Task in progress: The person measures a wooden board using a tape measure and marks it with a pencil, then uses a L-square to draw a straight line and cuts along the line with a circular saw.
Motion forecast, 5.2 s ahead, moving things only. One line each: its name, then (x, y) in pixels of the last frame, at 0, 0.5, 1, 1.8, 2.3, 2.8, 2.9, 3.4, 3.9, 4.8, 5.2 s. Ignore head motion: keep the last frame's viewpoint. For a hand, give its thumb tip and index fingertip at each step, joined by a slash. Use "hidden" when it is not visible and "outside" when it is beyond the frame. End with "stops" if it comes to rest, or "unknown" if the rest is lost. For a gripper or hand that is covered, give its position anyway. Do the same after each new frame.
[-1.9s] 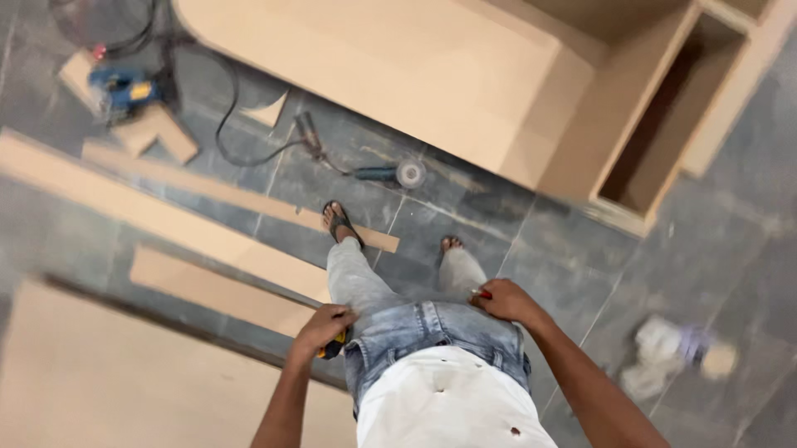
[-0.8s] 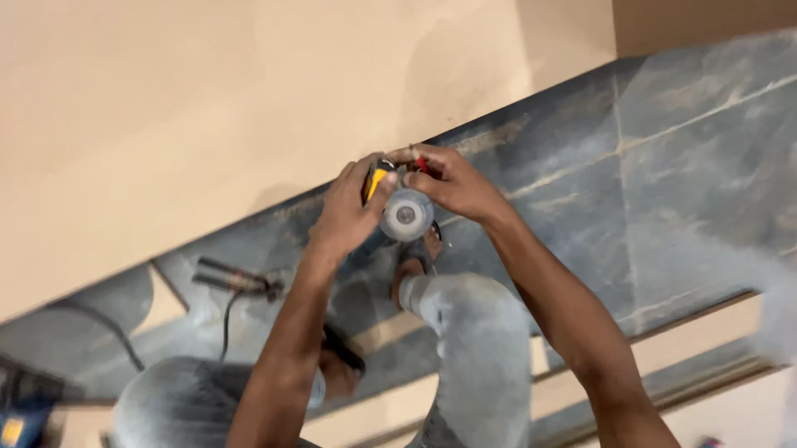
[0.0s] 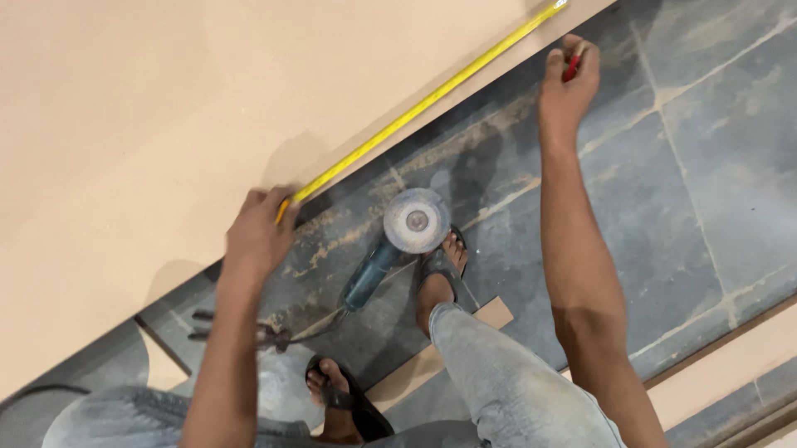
yellow and black tape measure: (283, 209) (338, 168) (352, 159) (146, 278) (11, 383) outside outside outside outside outside outside
red carpenter pencil: (572, 66) (505, 113) (507, 111) (514, 118) (487, 103) hidden hidden hidden (8, 365) (17, 369) (17, 373)
left hand: (295, 203)/(291, 188) (350, 166)/(345, 157) (364, 156)/(359, 146) (159, 281)/(154, 258) (33, 377)/(23, 361) outside outside outside outside outside outside
right hand: (558, 50)/(565, 43) (494, 106)/(491, 67) (496, 105)/(494, 66) (500, 112)/(484, 77) (494, 107)/(480, 79) (365, 179)/(346, 160) (328, 208)/(306, 192) (235, 226)/(214, 213) (2, 382)/outside (26, 374)/(7, 381) (26, 375)/(5, 383)

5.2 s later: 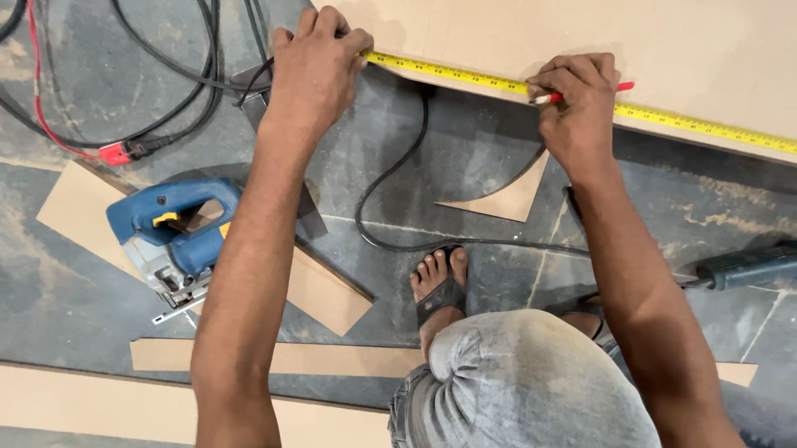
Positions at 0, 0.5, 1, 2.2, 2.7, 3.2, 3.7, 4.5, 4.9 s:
yellow and black tape measure: (359, 56) (360, 56) (364, 61) (609, 83) hidden outside hidden hidden hidden
red carpenter pencil: (582, 93) (582, 100) (581, 105) outside hidden hidden hidden hidden hidden
left hand: (360, 62)/(365, 46) (364, 64)/(368, 50) (367, 66)/(369, 54) (597, 109)/(594, 75) unknown
right hand: (553, 100)/(537, 90) (535, 91)/(534, 82) (537, 97)/(532, 84) (788, 156)/(763, 148) unknown

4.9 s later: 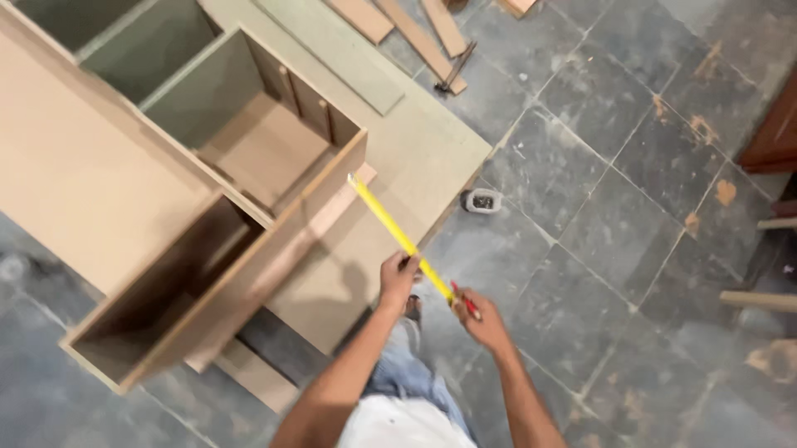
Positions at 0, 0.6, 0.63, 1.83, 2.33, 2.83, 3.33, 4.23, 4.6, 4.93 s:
yellow and black tape measure: (457, 304) outside outside outside outside outside outside outside outside outside
red carpenter pencil: (467, 302) (490, 19) (491, 6) outside outside outside outside outside outside outside
left hand: (415, 248)/(416, 254) outside outside outside outside outside outside outside outside outside
right hand: (456, 300)/(455, 294) (485, 24)/(479, 17) (486, 9)/(480, 4) outside outside outside outside outside outside outside

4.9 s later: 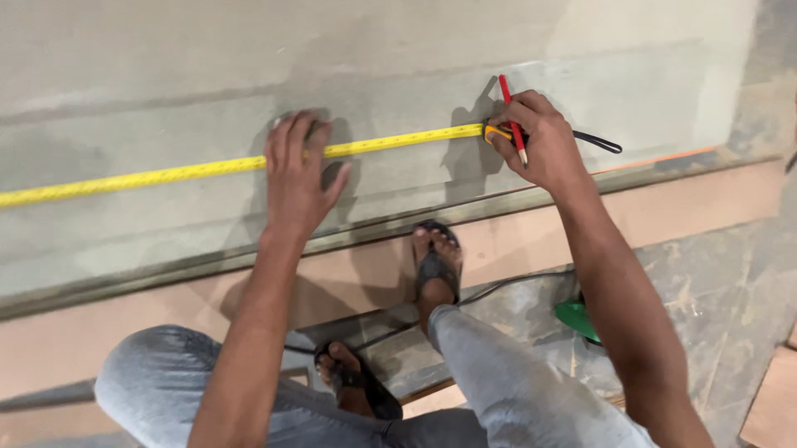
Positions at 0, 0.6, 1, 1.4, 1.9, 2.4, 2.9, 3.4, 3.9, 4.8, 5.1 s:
yellow and black tape measure: (499, 132) (553, 121) (529, 125) (547, 120) (471, 134) stops
red carpenter pencil: (513, 119) (565, 110) (539, 114) (501, 105) (422, 112) (407, 94) (403, 102) (425, 136) (412, 139) (416, 136) (418, 136)
left hand: (343, 166)/(324, 128) (443, 190)/(455, 79) (396, 200)/(398, 109) (363, 190)/(349, 147) (379, 196)/(361, 143) (374, 191)/(355, 145) (372, 186)/(351, 147) (366, 187)/(347, 152) stops
right hand: (493, 137)/(498, 124) (542, 128)/(548, 114) (522, 132)/(527, 116) (498, 130)/(490, 107) (413, 122)/(405, 93) (396, 115)/(391, 122) (418, 136)/(398, 97) (388, 139)/(385, 133) stops

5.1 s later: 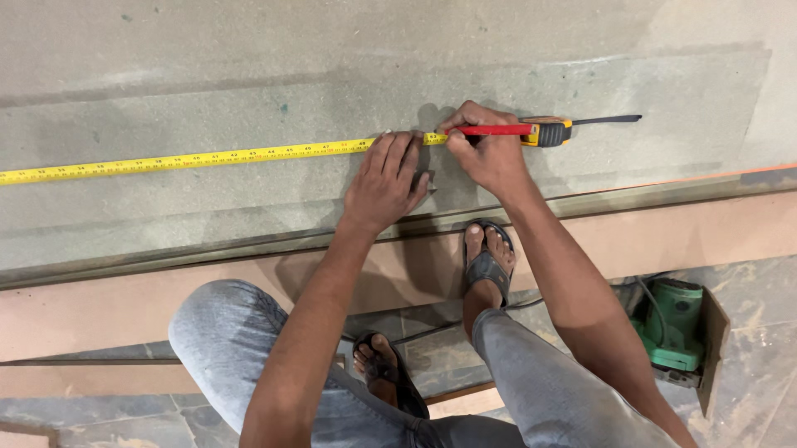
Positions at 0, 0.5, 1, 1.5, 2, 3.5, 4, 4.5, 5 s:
yellow and black tape measure: (547, 132) (547, 132) (547, 132) (547, 132) (547, 132) (517, 138) (452, 143) (464, 113) outside
red carpenter pencil: (491, 129) (489, 129) (490, 129) (491, 129) (491, 127) (551, 93) (494, 134) (492, 116) outside
left hand: (425, 175)/(416, 137) (426, 176)/(416, 137) (426, 175)/(416, 137) (425, 176)/(417, 137) (425, 176)/(417, 137) (273, 149)/(297, 136) (201, 211)/(206, 197) (264, 185)/(252, 167) (330, 208)/(305, 92)
right hand: (456, 132)/(452, 129) (458, 132)/(454, 127) (457, 128)/(452, 125) (458, 131)/(453, 127) (458, 130)/(452, 126) (518, 107)/(533, 106) (450, 141)/(462, 121) (452, 115)/(468, 87) outside

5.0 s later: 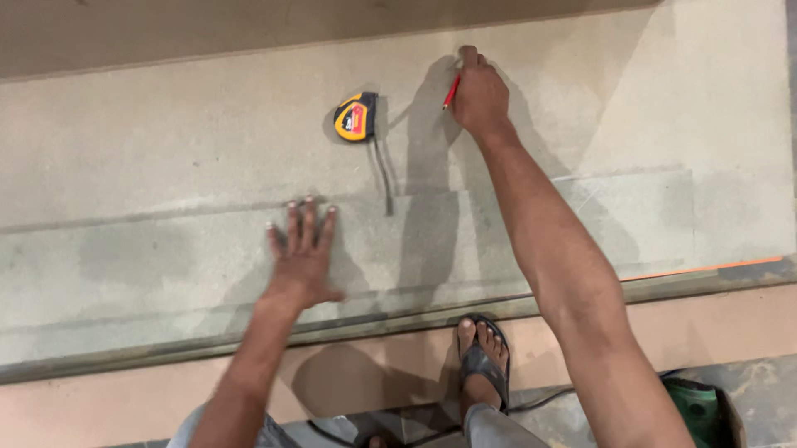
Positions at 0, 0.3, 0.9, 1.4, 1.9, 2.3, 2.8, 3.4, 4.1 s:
red carpenter pencil: (453, 87) (488, 81) (488, 81) (488, 81) (488, 81) (488, 81) (488, 81) (488, 81) hidden
long grey-green board strip: (293, 253) (326, 244) (496, 212) (493, 218) (530, 206) (531, 214) (730, 134) stops
left hand: (343, 304)/(329, 211) (325, 301)/(325, 208) (536, 269)/(544, 182) (523, 268)/(537, 189) (563, 252)/(577, 172) (563, 245)/(561, 178) (707, 257)/(672, 258) unknown
right hand: (457, 83)/(463, 48) (482, 176)/(504, 123) (632, 230)/(663, 210) (608, 235)/(636, 215) (648, 218)/(676, 199) (642, 220)/(670, 203) outside unknown

